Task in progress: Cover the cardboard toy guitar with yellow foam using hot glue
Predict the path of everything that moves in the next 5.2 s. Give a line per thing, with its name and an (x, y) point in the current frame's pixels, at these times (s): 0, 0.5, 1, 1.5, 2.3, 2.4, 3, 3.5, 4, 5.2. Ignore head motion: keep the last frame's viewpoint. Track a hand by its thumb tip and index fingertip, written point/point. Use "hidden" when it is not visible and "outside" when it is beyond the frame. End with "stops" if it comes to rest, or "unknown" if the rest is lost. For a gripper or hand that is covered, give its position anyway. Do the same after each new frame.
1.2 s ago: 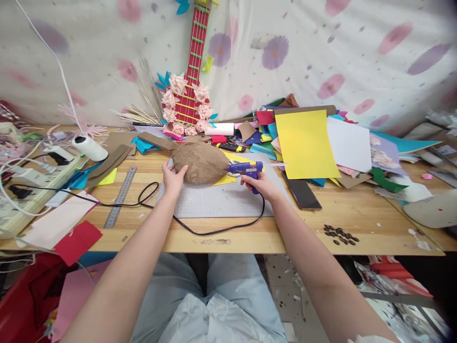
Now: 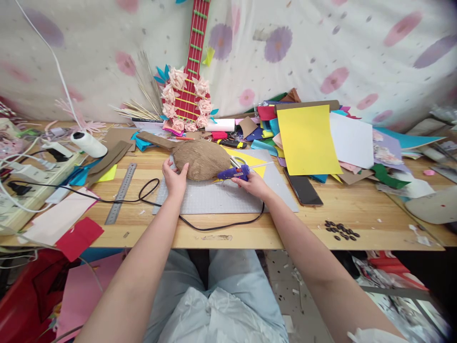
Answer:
blue hot glue gun: (236, 172) (235, 173) (237, 172) (242, 171) (244, 172) (244, 172) (237, 173) (273, 157) (269, 162) (268, 163)
right hand: (230, 179)/(233, 178) (230, 180)/(231, 179) (232, 179)/(233, 177) (235, 177)/(238, 178) (238, 177)/(239, 175) (238, 178)/(239, 175) (232, 180)/(232, 176) (264, 160)/(270, 162) (265, 174)/(279, 173) (206, 180)/(198, 165)

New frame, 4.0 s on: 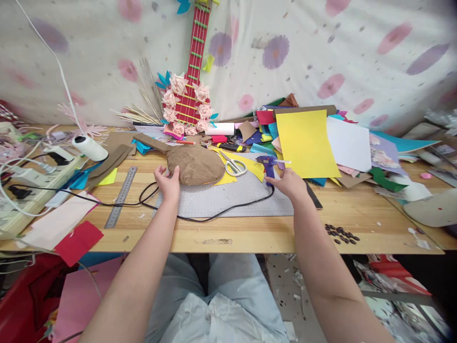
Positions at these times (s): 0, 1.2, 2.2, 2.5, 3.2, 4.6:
left hand: (177, 167)/(161, 165) (204, 183)/(194, 161) (191, 175)/(191, 165) (183, 170)/(182, 176) (203, 188)/(201, 171) (197, 189)/(197, 167)
right hand: (265, 177)/(278, 176) (206, 183)/(198, 168) (207, 179)/(204, 175) (223, 163)/(224, 174) (224, 167)/(228, 177) (202, 190)/(200, 171)

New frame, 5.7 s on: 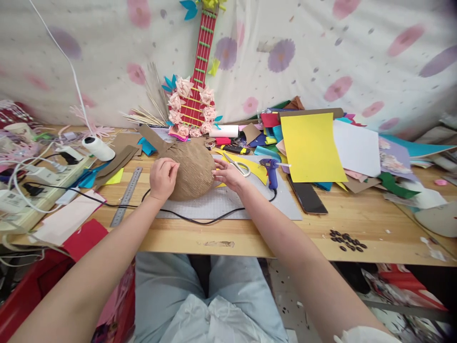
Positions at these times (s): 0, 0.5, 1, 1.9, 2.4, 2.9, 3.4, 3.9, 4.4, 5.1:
brown cardboard toy guitar: (189, 169) (187, 155) (179, 155) (219, 151) (210, 161) (199, 166) stops
blue hot glue gun: (271, 170) (271, 170) (271, 170) (271, 170) (271, 170) (271, 168) (258, 165) (238, 173) stops
left hand: (178, 166)/(178, 168) (192, 148)/(186, 125) (193, 136)/(184, 122) (215, 160)/(218, 144) (192, 179)/(208, 163) (185, 183)/(192, 165) (199, 175)/(188, 160) (186, 168)/(182, 160) (177, 167)/(178, 169) (178, 167)/(177, 169)
right hand: (213, 173)/(212, 160) (222, 174)/(214, 155) (209, 177)/(206, 157) (211, 166)/(209, 165) (206, 174)/(204, 178) (264, 175)/(274, 174) (251, 173)/(252, 176) (232, 177)/(241, 185) (231, 178)/(240, 185) (231, 177)/(239, 182)

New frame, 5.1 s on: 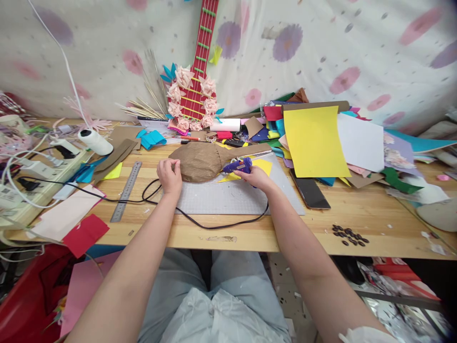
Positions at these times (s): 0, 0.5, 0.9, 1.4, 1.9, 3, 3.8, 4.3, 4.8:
brown cardboard toy guitar: (198, 161) (198, 161) (199, 161) (198, 159) (197, 159) (192, 159) (189, 160) stops
blue hot glue gun: (240, 167) (241, 165) (242, 164) (288, 161) (284, 167) stops
left hand: (178, 161)/(177, 164) (179, 161)/(178, 165) (182, 162)/(178, 166) (206, 177)/(197, 159) (206, 178)/(200, 155) (194, 177)/(197, 153) (206, 172)/(205, 153) stops
right hand: (233, 171)/(241, 176) (234, 170)/(241, 174) (235, 169)/(242, 174) (276, 162)/(278, 168) (282, 160)/(305, 150) (214, 171)/(206, 154) (211, 171)/(203, 159) (222, 158)/(227, 168) (208, 170)/(200, 155)

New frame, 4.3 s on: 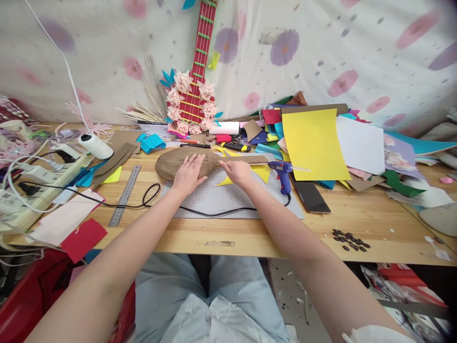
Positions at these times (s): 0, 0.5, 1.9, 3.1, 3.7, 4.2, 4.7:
left hand: (205, 177)/(204, 156) (203, 176)/(201, 154) (199, 180)/(197, 158) (200, 181)/(200, 160) (187, 186)/(191, 164) (192, 181)/(192, 161) (198, 183)/(197, 163)
right hand: (220, 162)/(226, 171) (207, 173)/(198, 159) (202, 179)/(200, 161) (211, 177)/(201, 162) (203, 183)/(194, 165) (199, 181)/(192, 166) (201, 182)/(197, 169)

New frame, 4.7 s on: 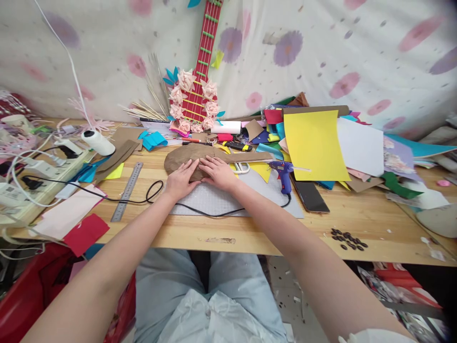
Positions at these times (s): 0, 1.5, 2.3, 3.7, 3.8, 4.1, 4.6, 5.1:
blue hot glue gun: (283, 171) (291, 159) (231, 174) (235, 173) (234, 173) (231, 173) (233, 173) (235, 172)
left hand: (200, 181)/(199, 160) (181, 164)/(168, 156) (195, 179)/(180, 156) unknown
right hand: (202, 180)/(198, 167) (280, 164)/(280, 164) (225, 181)/(227, 177) (229, 178)/(232, 175) (228, 178)/(231, 175) (225, 179)/(228, 176) (227, 179)/(230, 177) (229, 178)/(232, 174)

